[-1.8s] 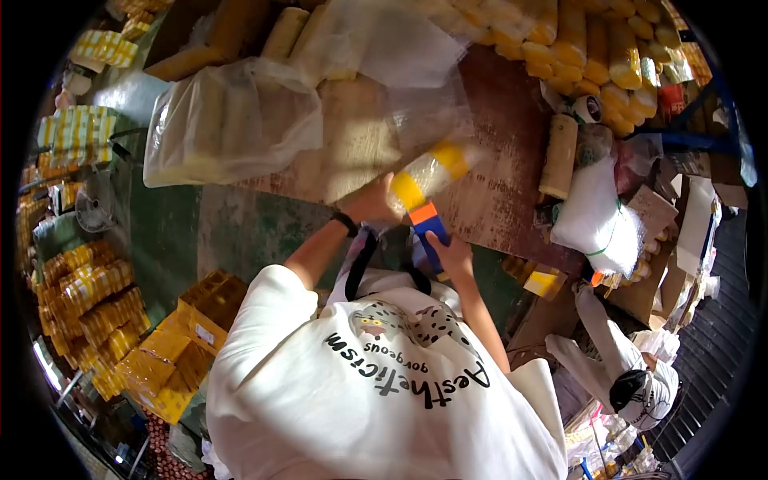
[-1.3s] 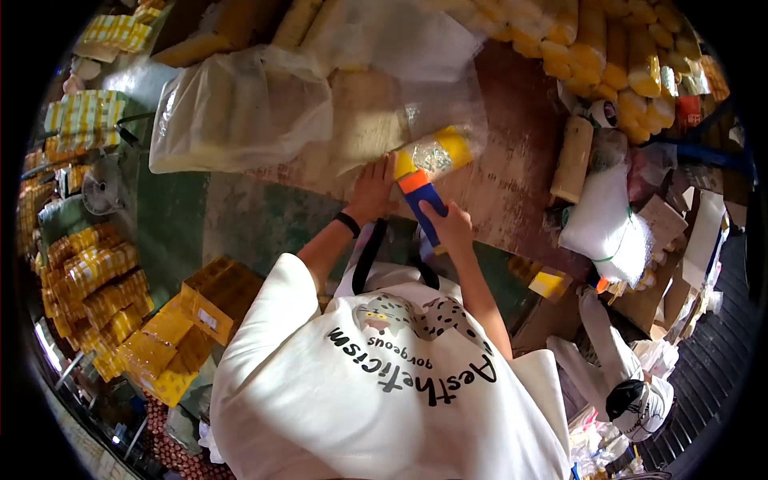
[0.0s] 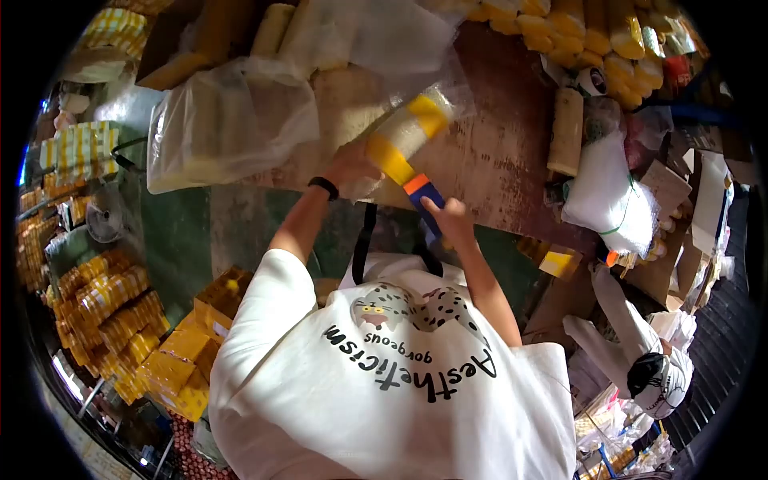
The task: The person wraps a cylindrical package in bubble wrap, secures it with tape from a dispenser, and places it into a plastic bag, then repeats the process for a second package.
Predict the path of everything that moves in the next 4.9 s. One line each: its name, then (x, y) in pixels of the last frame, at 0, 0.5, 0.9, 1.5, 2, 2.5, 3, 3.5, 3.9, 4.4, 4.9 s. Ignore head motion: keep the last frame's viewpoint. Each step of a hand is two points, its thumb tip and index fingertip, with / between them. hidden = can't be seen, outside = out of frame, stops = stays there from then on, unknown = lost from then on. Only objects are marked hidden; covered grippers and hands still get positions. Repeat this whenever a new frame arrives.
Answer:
wrapped cylindrical package with yellow tape bands: (404, 134) (403, 131) (408, 138) (409, 148) (409, 148) (409, 148) (409, 148) (409, 148) (411, 144) (403, 155) (437, 176)
blue and orange tape dispenser: (428, 204) (414, 190) (459, 208) (482, 221) (468, 245) (506, 179) (518, 168) stops
strip of yellow tape: hidden hidden hidden hidden hidden (472, 237) (380, 248) (436, 189) (326, 167) (369, 116) (525, 118)
left hand: (380, 176)/(373, 132) (377, 175)/(373, 134) (383, 181)/(372, 140) (444, 245)/(450, 214) (426, 223)/(428, 220) (458, 266)/(463, 263) (370, 236)/(369, 225) (321, 215)/(316, 212) (380, 213)/(368, 207) (375, 189)/(369, 181) (404, 189)/(402, 183)
right hand: (422, 202)/(444, 210) (400, 171)/(418, 175) (455, 206)/(472, 214) (476, 256)/(493, 230) (478, 272)/(493, 249) (505, 184)/(520, 184) (408, 224)/(402, 205) (436, 199)/(434, 182) (361, 187)/(336, 165) (375, 169)/(380, 122) (484, 171)/(516, 128)

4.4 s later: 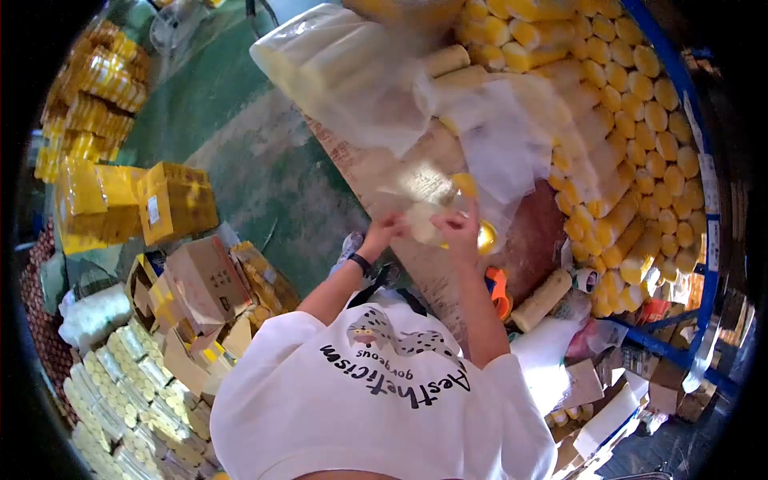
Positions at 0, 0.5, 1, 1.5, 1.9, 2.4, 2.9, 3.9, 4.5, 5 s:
wrapped cylindrical package with yellow tape bands: (437, 226) (456, 258) (448, 255) (443, 264) stops
strip of yellow tape: (463, 185) (548, 267) (529, 256) (520, 269) (514, 258) (518, 259) (520, 274) (502, 274) (469, 290) (447, 246)
left hand: (406, 229)/(406, 220) (453, 248)/(455, 243) (460, 266)/(468, 255) (451, 258)/(441, 254) (453, 261)/(447, 249) (449, 273)/(460, 269) (450, 300)/(464, 280) (445, 296)/(465, 286) (445, 297)/(449, 288) (448, 301)/(464, 285)
right hand: (435, 219)/(463, 195) (503, 278)/(535, 269) (482, 276)/(519, 260) (480, 283)/(508, 276) (469, 275)/(500, 264) (465, 277)/(503, 264) (472, 288)/(510, 276) (503, 282)/(503, 275) (475, 285)/(466, 240) (464, 245)/(455, 203)

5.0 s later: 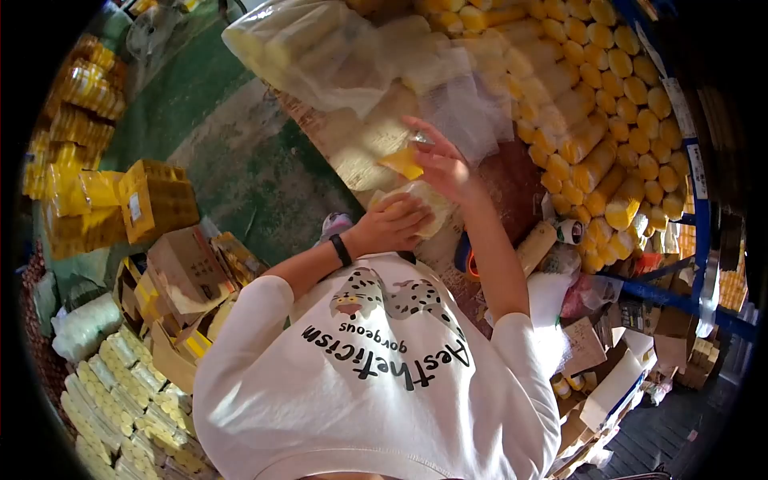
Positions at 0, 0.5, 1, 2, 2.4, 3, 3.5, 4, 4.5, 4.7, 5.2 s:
wrapped cylindrical package with yellow tape bands: (416, 209) (405, 209) (403, 209) (400, 209) (412, 217) (426, 218) (426, 217) (419, 215) (423, 216) stops
strip of yellow tape: (403, 162) (426, 194) (424, 195) (423, 209) (421, 219) (428, 217) (429, 201) (420, 211) (426, 215) (430, 216) (429, 221)
left hand: (418, 237)/(432, 216) (413, 233)/(427, 216) (414, 232)/(427, 218) (410, 233)/(413, 226) (422, 183)/(428, 190) (427, 198)/(431, 197) (440, 183)/(443, 177) (423, 199)/(416, 179) (416, 205)/(424, 202) (416, 208)/(427, 203) (411, 230)/(425, 216)
right hand: (419, 155)/(407, 121) (433, 186)/(426, 153) (426, 192)/(422, 147) (427, 210)/(435, 163) (432, 218)/(446, 164) (438, 219)/(450, 168) (436, 206)/(453, 166) (439, 200)/(454, 176) (446, 211)/(454, 196) (450, 214)/(457, 194) (439, 219)/(450, 204)

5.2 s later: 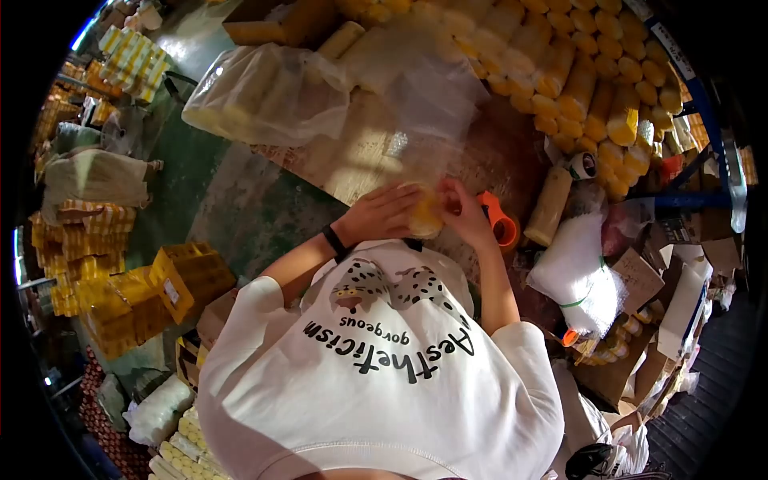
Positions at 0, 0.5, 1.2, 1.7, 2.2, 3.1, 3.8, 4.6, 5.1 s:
wrapped cylindrical package with yellow tape bands: (420, 212) (421, 212) (401, 186) (382, 157) (389, 171) (408, 193) (428, 201) (406, 209) (406, 209)
blue and orange tape dispenser: (499, 222) (499, 222) (489, 218) (500, 227) (492, 236) (490, 207) (492, 211) (466, 224) (459, 210)
strip of yellow tape: (424, 212) (426, 207) (416, 161) hidden hidden hidden hidden hidden hidden
left hand: (410, 228)/(416, 210) (411, 197)/(414, 180) (414, 183)/(428, 145) (405, 181)/(422, 177) (393, 167)/(394, 133) (418, 174)/(417, 157) (433, 189)/(432, 184) (449, 188)/(457, 187) (445, 156)/(454, 164)
right hand: (432, 208)/(439, 189) (452, 207)/(462, 188) (492, 223)/(506, 214) (493, 233)/(502, 235) (480, 243)/(496, 242) (426, 168)/(426, 163) (476, 234)/(486, 224) (464, 259)/(479, 243) (469, 220)/(465, 223)

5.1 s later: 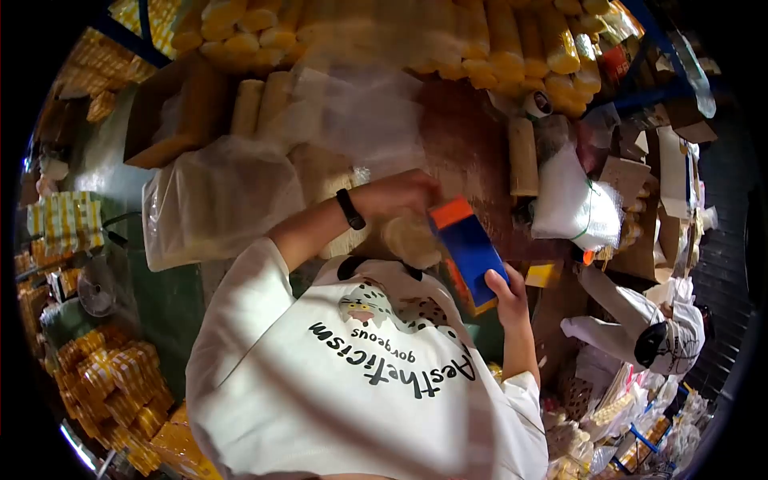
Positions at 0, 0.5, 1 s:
blue and orange tape dispenser: (467, 254) (453, 273) (431, 280)
left hand: (430, 207)/(440, 208) (414, 194)/(415, 196) (403, 206)/(397, 210)
right hand: (485, 273)/(479, 267) (475, 282)/(460, 276) (448, 272)/(435, 278)

